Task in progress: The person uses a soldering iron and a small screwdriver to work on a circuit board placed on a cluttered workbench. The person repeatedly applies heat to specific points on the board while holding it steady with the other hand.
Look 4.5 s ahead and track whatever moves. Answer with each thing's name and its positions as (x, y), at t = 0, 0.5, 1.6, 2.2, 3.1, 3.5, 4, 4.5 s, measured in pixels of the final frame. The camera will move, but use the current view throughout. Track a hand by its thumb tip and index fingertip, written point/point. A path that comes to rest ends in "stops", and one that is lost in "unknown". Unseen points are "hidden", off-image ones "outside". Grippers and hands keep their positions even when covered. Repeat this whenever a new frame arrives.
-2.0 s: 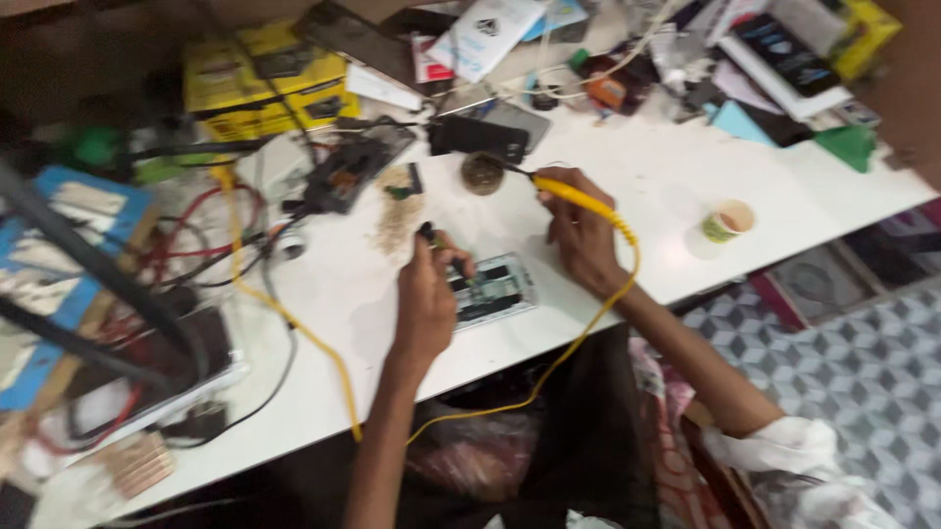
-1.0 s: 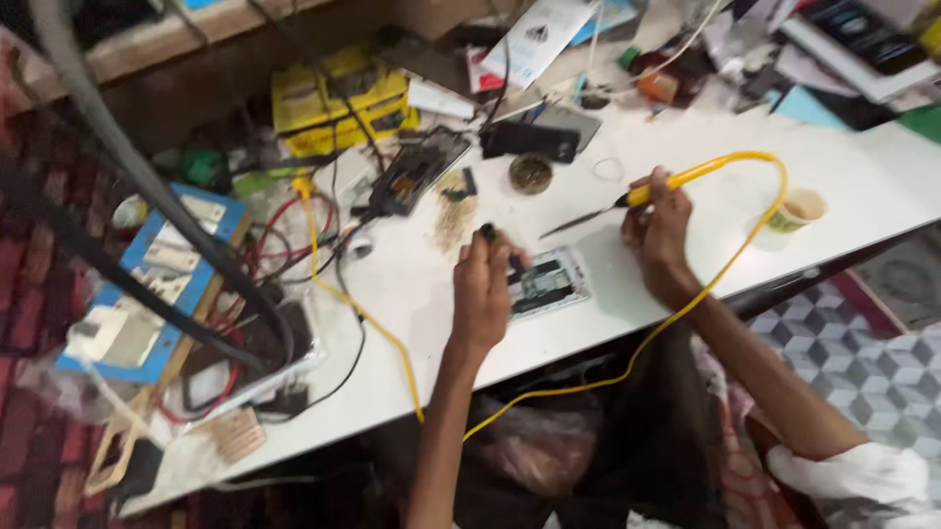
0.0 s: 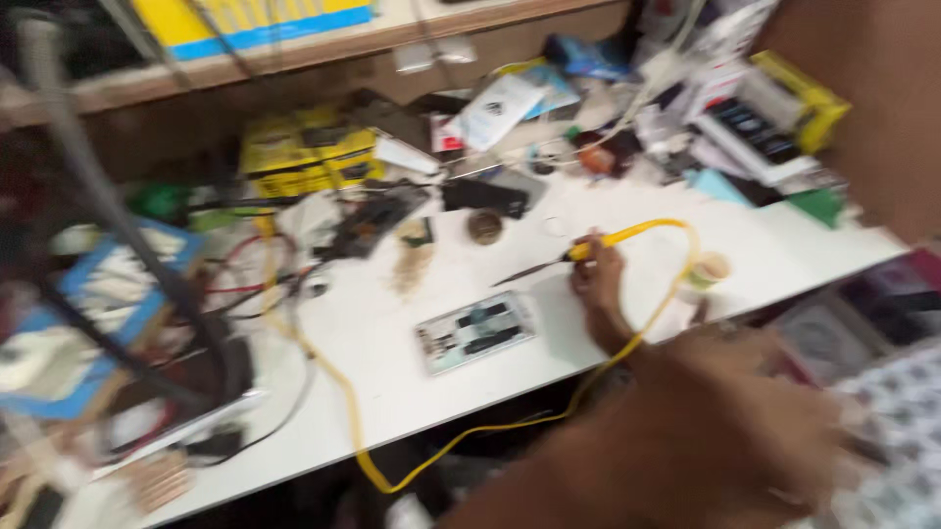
yellow soldering iron: (585, 250) (601, 253) (586, 271) (590, 274) (601, 267) (604, 261) (552, 231) (543, 234)
small screwdriver with black cap: (415, 279) (393, 278) (450, 281) (453, 279) (445, 292) (438, 291) (429, 298) (433, 301)
left hand: outside/(836, 483) (394, 279)/(410, 285) (455, 276)/(468, 287) (459, 276)/(474, 287) (453, 290)/(468, 295) (446, 289)/(463, 295) (436, 293)/(454, 301) (436, 298)/(455, 303)
right hand: (597, 232)/(581, 247) (615, 238)/(597, 259) (600, 251)/(583, 268) (604, 254)/(586, 271) (603, 257)/(596, 264) (614, 257)/(598, 257) (538, 232)/(536, 222) (532, 239)/(528, 226)

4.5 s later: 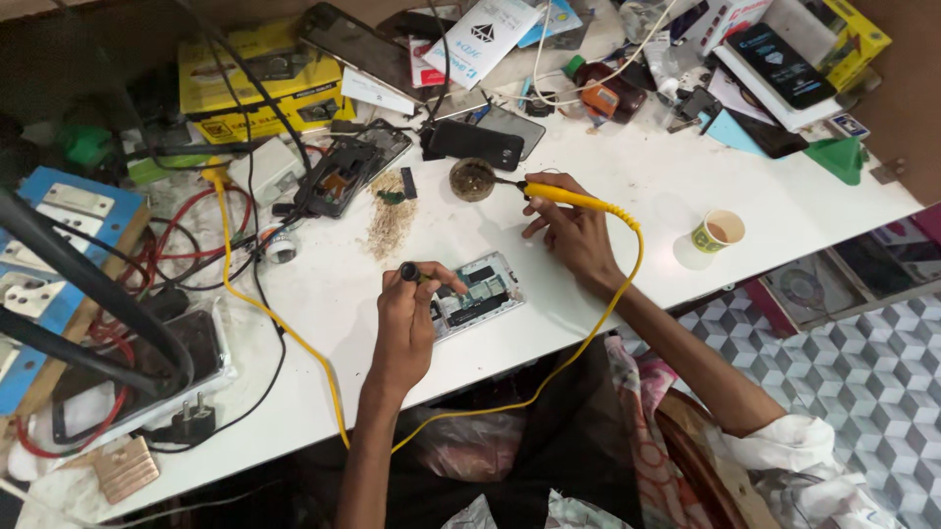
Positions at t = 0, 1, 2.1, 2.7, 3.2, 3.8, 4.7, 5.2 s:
yellow soldering iron: (545, 191) (591, 228) (569, 250) (568, 248) (569, 242) (562, 245) (563, 247) (569, 253)
right hand: (533, 197)/(528, 180) (609, 216)/(584, 223) (574, 231)/(558, 246) (574, 230)/(560, 248) (572, 224)/(559, 241) (568, 226)/(556, 246) (564, 229)/(553, 245) (568, 234)/(560, 252)

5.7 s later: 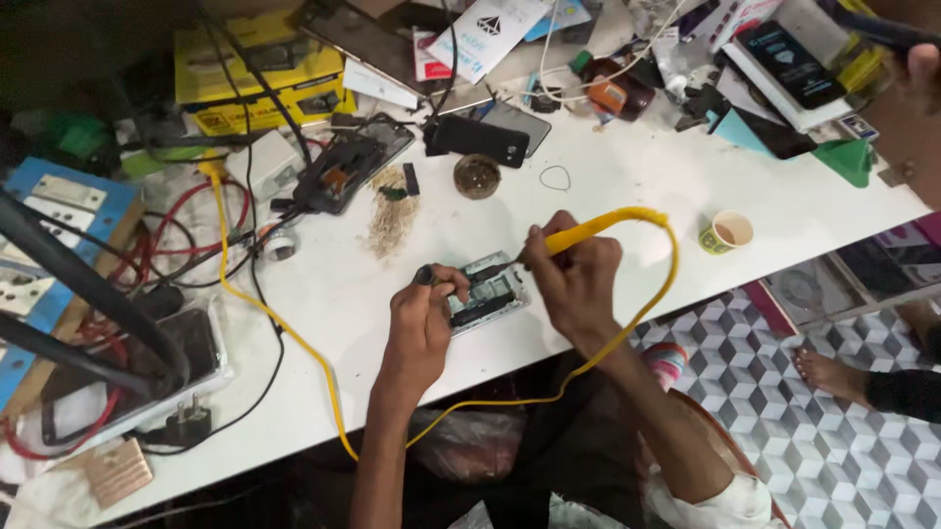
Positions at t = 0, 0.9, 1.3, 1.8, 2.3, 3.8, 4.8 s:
yellow soldering iron: (556, 242) (537, 235) (541, 236) (581, 206) (561, 199) (587, 258) (585, 268)
small screwdriver with black cap: (435, 281) (451, 282) (457, 289) (450, 286) (449, 294) (435, 281) (437, 286)
right hand: (536, 233)/(542, 257) (509, 230)/(529, 254) (517, 226)/(534, 250) (558, 202)/(566, 195) (544, 199)/(546, 186) (586, 241)/(584, 263) (582, 252)/(579, 269)

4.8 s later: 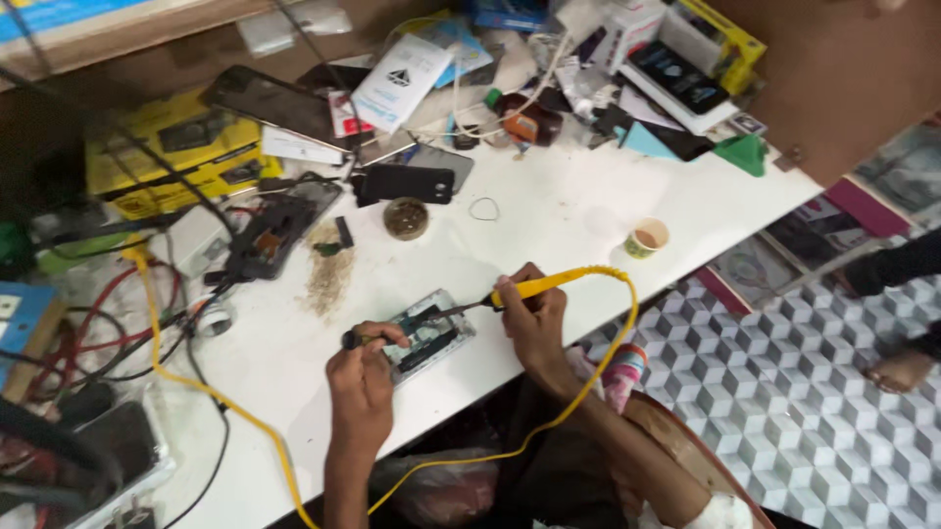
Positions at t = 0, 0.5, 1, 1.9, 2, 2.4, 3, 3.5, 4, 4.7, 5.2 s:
yellow soldering iron: (510, 295) (499, 302) (502, 295) (499, 297) (500, 306) (504, 220) (460, 236) (504, 212) (521, 265) (499, 272) (505, 280)
small screwdriver with black cap: (365, 341) (353, 334) (355, 335) (356, 341) (360, 340) (357, 343) (361, 340) (382, 324) (368, 335) (350, 336) (362, 337)
left hand: (374, 343)/(391, 347) (365, 334)/(388, 333) (362, 343)/(385, 340) (361, 342)/(379, 337) (361, 342)/(380, 338) (364, 339)/(380, 335) (365, 348)/(379, 340) (384, 337)/(396, 325) (371, 343)/(382, 335) (359, 337)/(380, 336) (371, 335)/(388, 337)
right hand: (504, 281)/(505, 298) (490, 285)/(494, 303) (492, 280)/(496, 301) (495, 280)/(499, 301) (488, 289)/(497, 306) (494, 218)/(499, 215) (447, 247)/(443, 229) (491, 218)/(491, 203) (517, 246)/(515, 265) (496, 252)/(493, 272) (502, 261)/(506, 278)

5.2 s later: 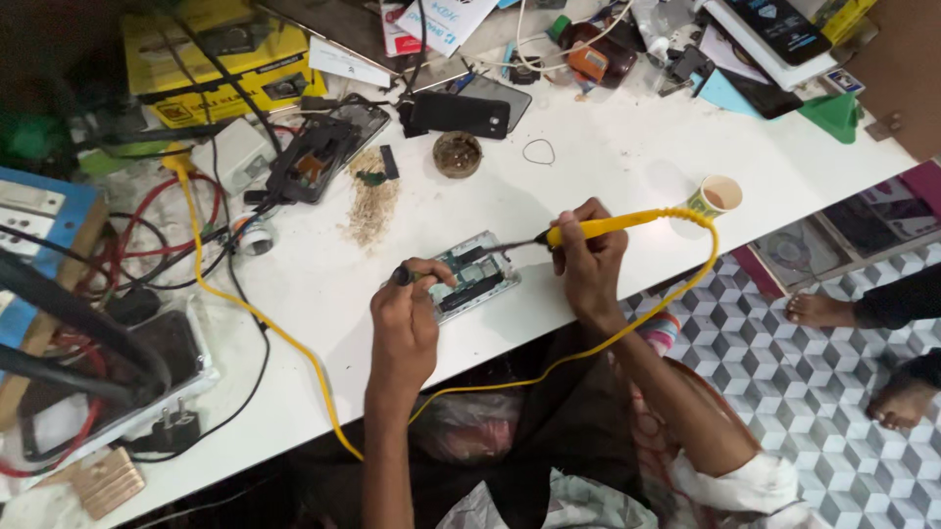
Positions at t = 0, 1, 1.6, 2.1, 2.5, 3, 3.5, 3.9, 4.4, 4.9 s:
yellow soldering iron: (566, 234) (539, 159) (579, 219) (567, 224) (560, 226) (550, 212) (580, 163) (561, 169) (542, 175) (546, 171)
right hand: (567, 213)/(567, 232) (521, 162)/(523, 158) (580, 199)/(574, 219) (569, 204)/(561, 227) (557, 206)/(555, 231) (523, 200)/(546, 232) (570, 162)/(570, 154) (549, 180)/(552, 157) (527, 183)/(528, 165) (530, 178)/(530, 161)

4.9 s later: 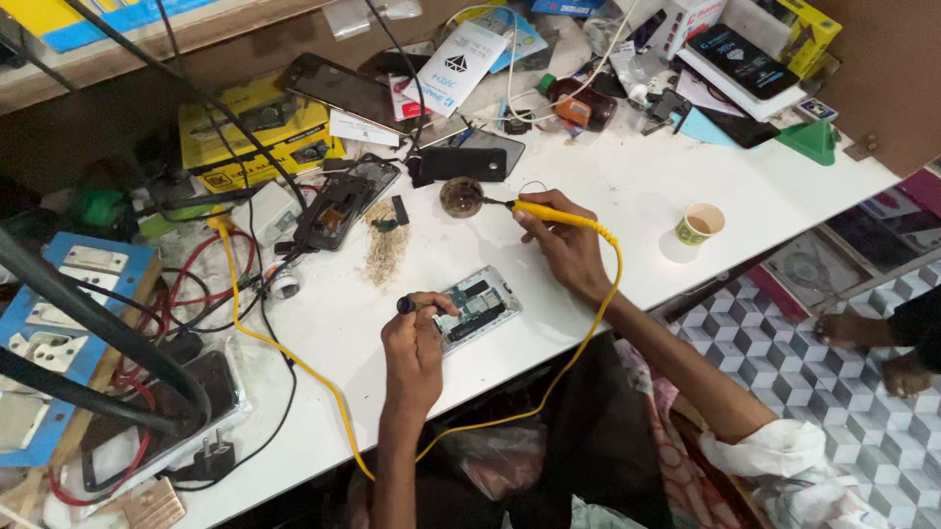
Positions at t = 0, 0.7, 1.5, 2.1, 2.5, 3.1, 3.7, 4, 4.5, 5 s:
yellow soldering iron: (534, 210) (582, 232) (577, 263) (573, 265) (568, 266) (561, 265) (534, 267) (524, 265) (539, 209) (526, 212)
right hand: (518, 217)/(519, 202) (595, 219)/(576, 236) (580, 241)/(575, 263) (578, 242)/(573, 265) (570, 240)/(565, 264) (562, 242)/(558, 265) (524, 240)/(535, 267) (513, 242)/(523, 263) (525, 211)/(529, 203) (509, 214)/(513, 201)

